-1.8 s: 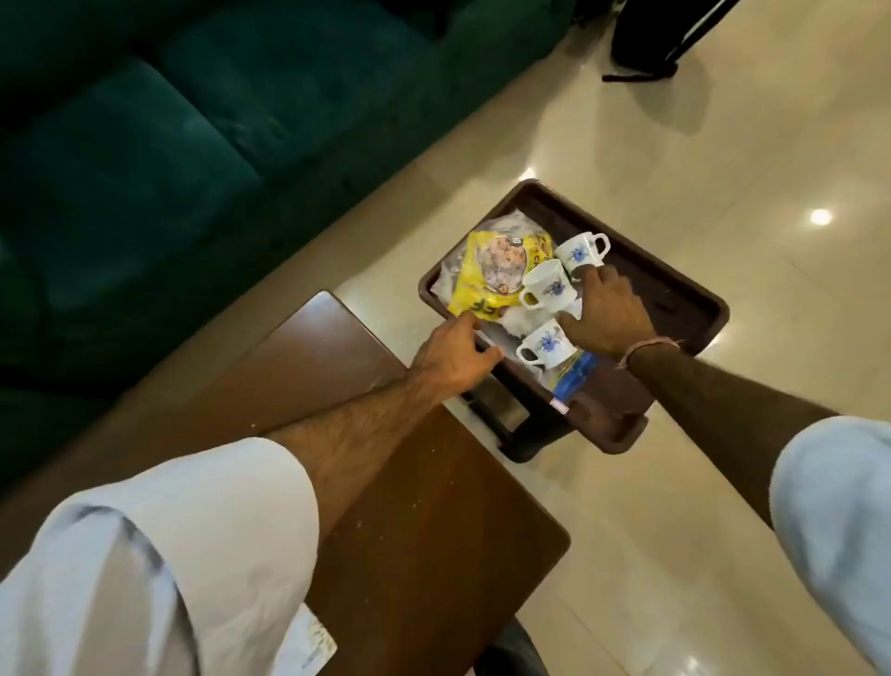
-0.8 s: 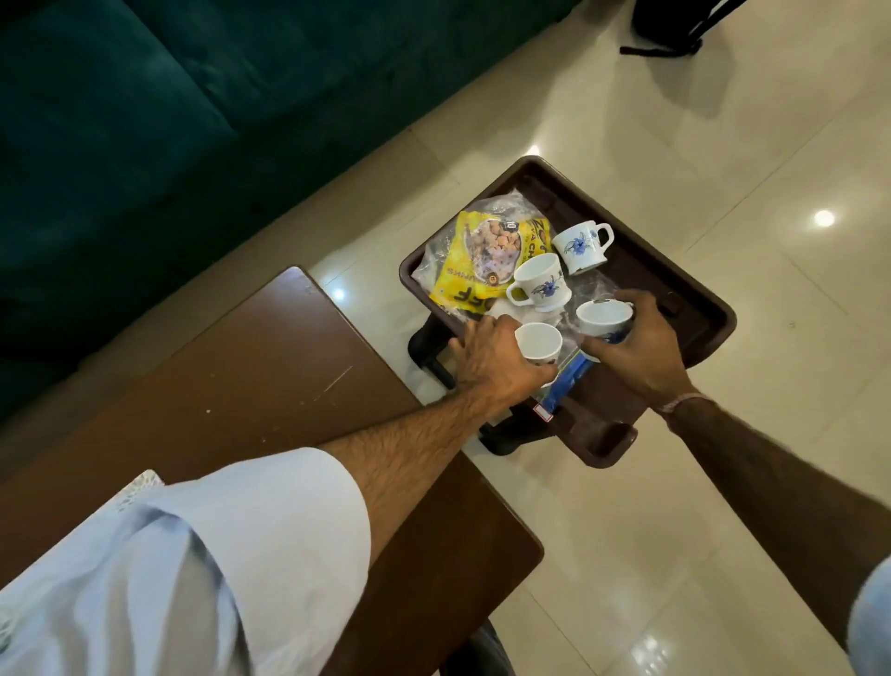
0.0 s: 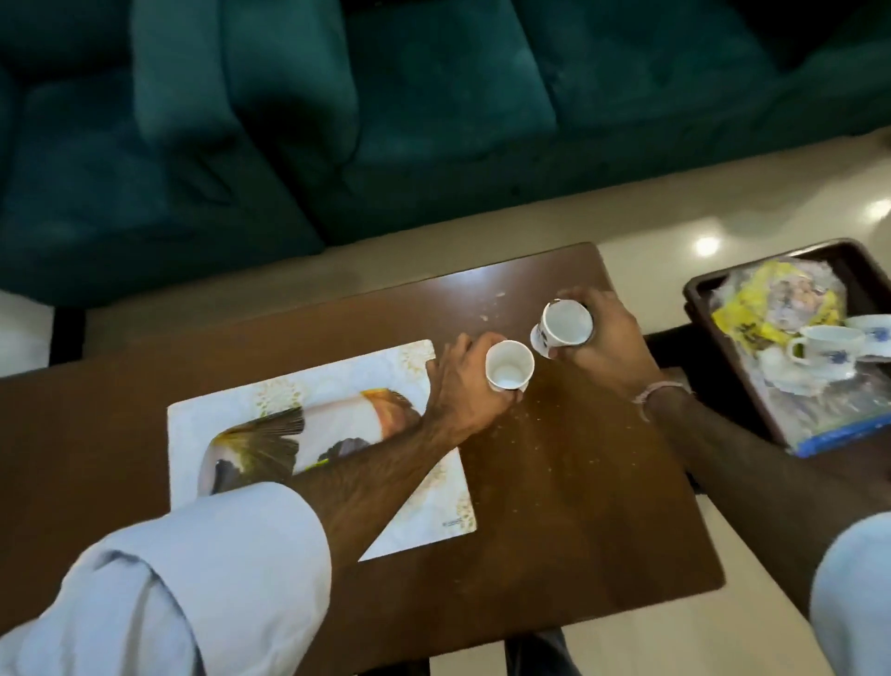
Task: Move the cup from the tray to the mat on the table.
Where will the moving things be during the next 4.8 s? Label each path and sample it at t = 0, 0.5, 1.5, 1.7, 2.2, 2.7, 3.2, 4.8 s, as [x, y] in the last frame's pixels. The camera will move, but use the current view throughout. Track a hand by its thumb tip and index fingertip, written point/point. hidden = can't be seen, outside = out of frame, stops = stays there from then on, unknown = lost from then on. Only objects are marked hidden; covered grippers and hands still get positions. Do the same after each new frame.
white cup with blue flower: [508, 365] [315, 439] [280, 499] stops
white cup with blue flower: [564, 326] [330, 386] [265, 461] stops
white cup with blue flower: [830, 351] hidden hidden hidden hidden hidden hidden [825, 333]
white cup with blue flower: [871, 336] [871, 336] [871, 336] [871, 336] [871, 336] [871, 336] hidden outside
left hand: [523, 388]/[500, 340] [340, 451]/[311, 414] [307, 524]/[254, 479] [290, 525]/[231, 471] [260, 420]/[231, 366] [375, 152]/[320, 23] outside [847, 363]/[832, 314]
right hand: [550, 354]/[561, 304] [348, 412]/[313, 371] [301, 470]/[235, 440] [297, 482]/[241, 427] [297, 385]/[273, 335] [432, 165]/[416, 54] outside [872, 348]/outside

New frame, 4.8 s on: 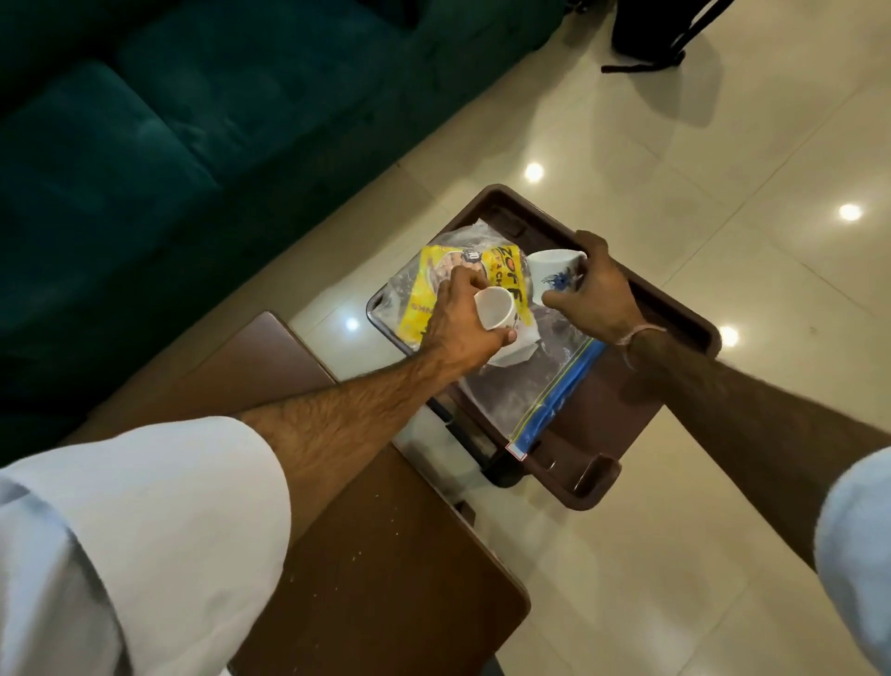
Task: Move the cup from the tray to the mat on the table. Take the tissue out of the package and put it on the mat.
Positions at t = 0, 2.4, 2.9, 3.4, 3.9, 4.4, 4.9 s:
white cup with blue flower: [493, 308] hidden hidden outside hidden hidden hidden
white cup with blue flower: [555, 275] outside outside outside outside hidden hidden
right hand: [543, 297]/[578, 236] outside outside outside unknown

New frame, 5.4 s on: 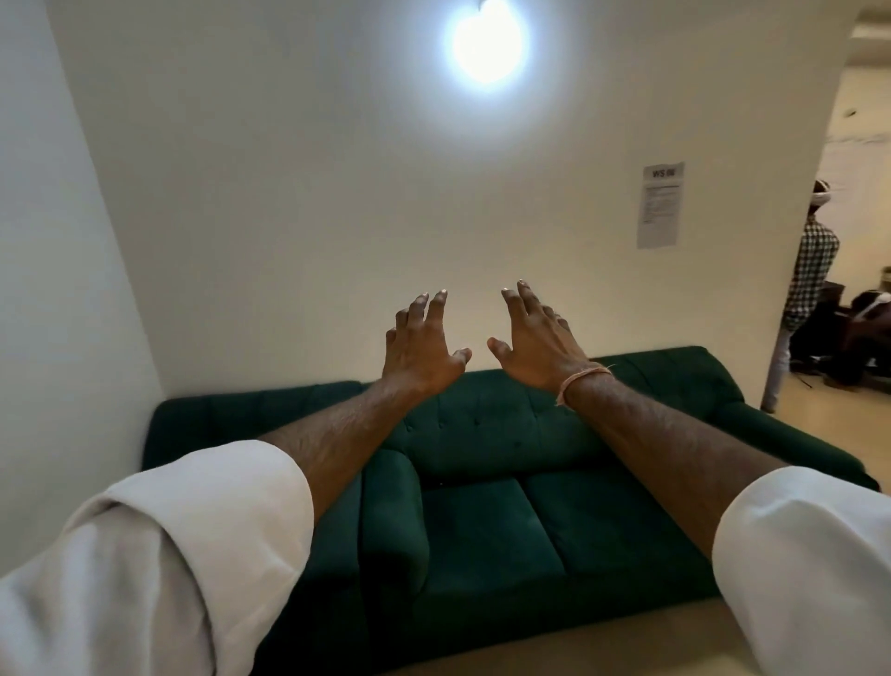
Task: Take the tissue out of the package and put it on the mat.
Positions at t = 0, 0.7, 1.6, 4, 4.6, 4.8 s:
left hand: [468, 349]/[440, 291] [686, 503]/[655, 449] outside outside outside outside
right hand: [490, 342]/[509, 289] [728, 504]/[743, 463] outside outside outside outside

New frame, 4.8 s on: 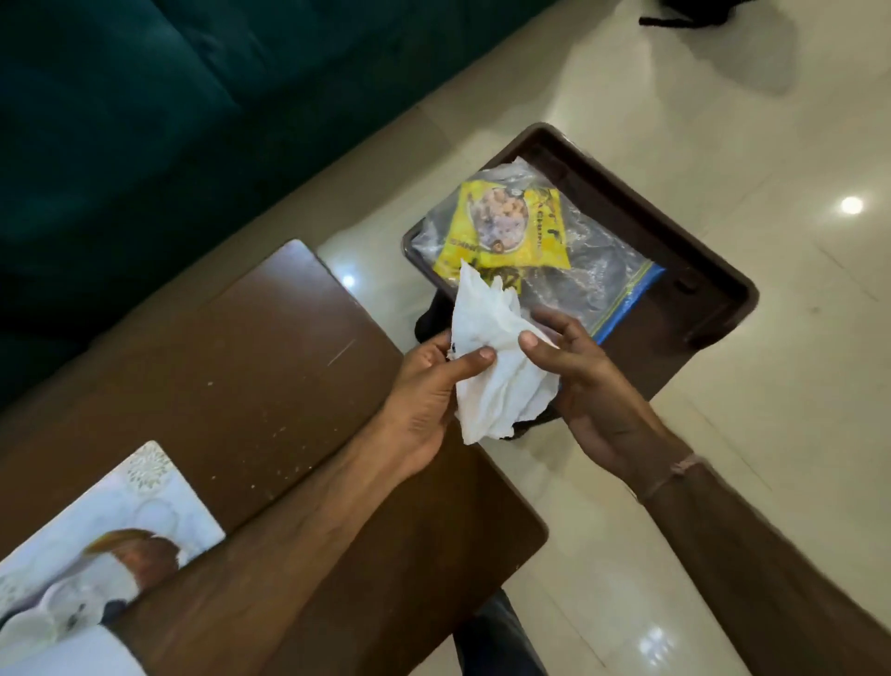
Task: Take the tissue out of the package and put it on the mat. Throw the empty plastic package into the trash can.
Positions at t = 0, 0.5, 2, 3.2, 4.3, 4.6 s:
white tissue: [497, 357] [259, 509] [104, 644] [130, 650] outside outside
left hand: [493, 359]/[497, 332] [242, 524]/[260, 503] outside/[149, 669] outside outside outside
right hand: [522, 342]/[520, 314] [245, 480]/[249, 467] [100, 637]/[139, 604] [116, 630]/[117, 576] outside outside

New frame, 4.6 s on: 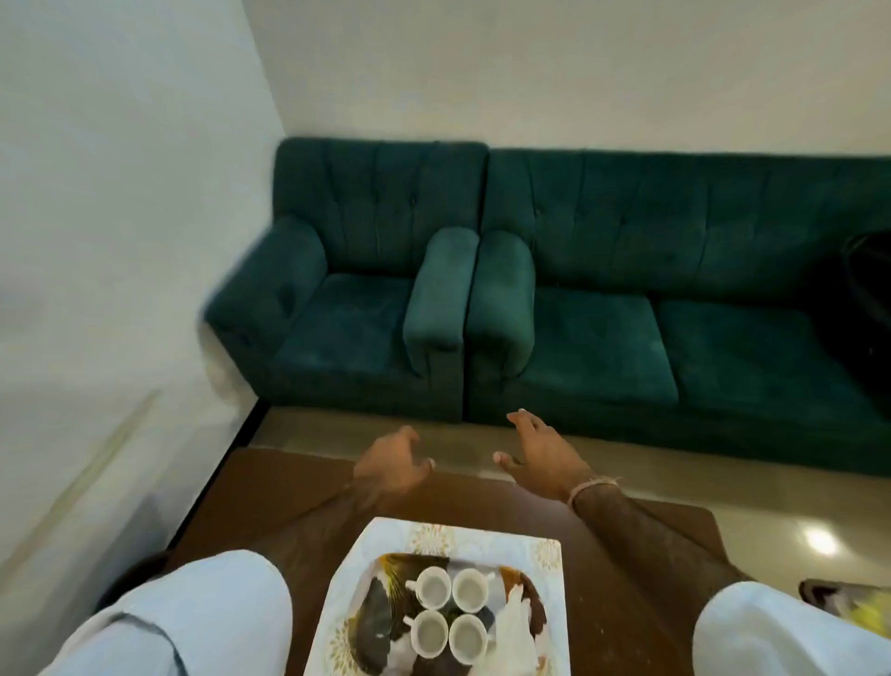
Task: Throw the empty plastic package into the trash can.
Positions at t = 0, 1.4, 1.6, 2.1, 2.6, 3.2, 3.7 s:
left hand: [434, 461]/[418, 443] outside outside outside outside outside outside
right hand: [496, 455]/[512, 414] outside outside outside outside outside outside

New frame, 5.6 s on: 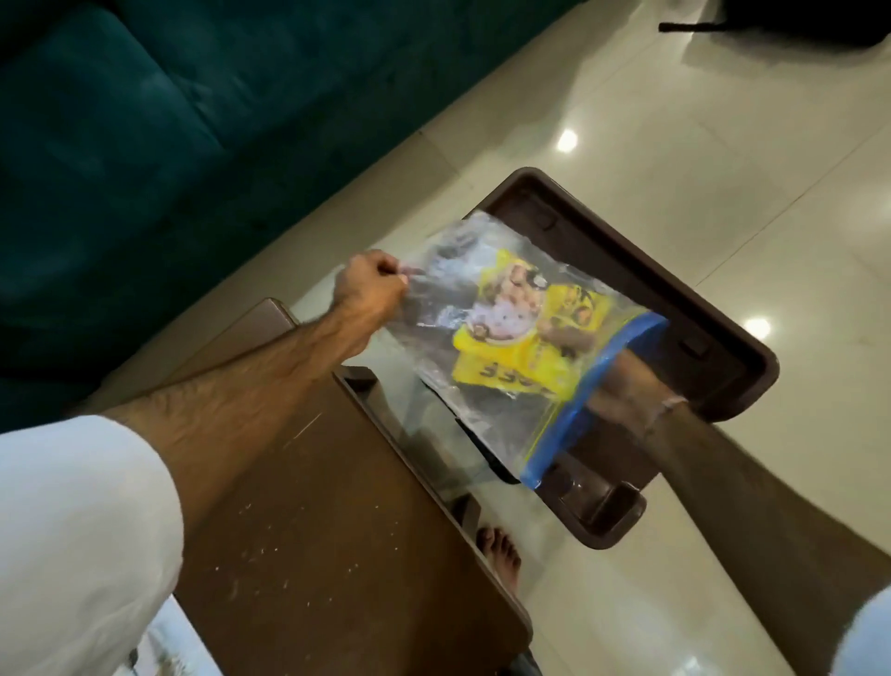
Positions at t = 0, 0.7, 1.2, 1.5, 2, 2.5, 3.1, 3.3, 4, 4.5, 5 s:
clear zip bag with blue strip: [512, 342] [448, 302] [385, 333] [254, 285] hidden hidden hidden hidden hidden outside outside
yellow snack packets: [526, 330] [586, 377] [586, 377] [586, 377] [586, 377] hidden hidden hidden hidden hidden hidden
left hand: [405, 279]/[410, 273] [400, 342]/[392, 349] [354, 363]/[352, 361] [161, 330]/[115, 294] unknown
right hand: [556, 346]/[546, 329] [578, 274]/[621, 228] [432, 285]/[441, 273] [324, 222]/[319, 167] unknown

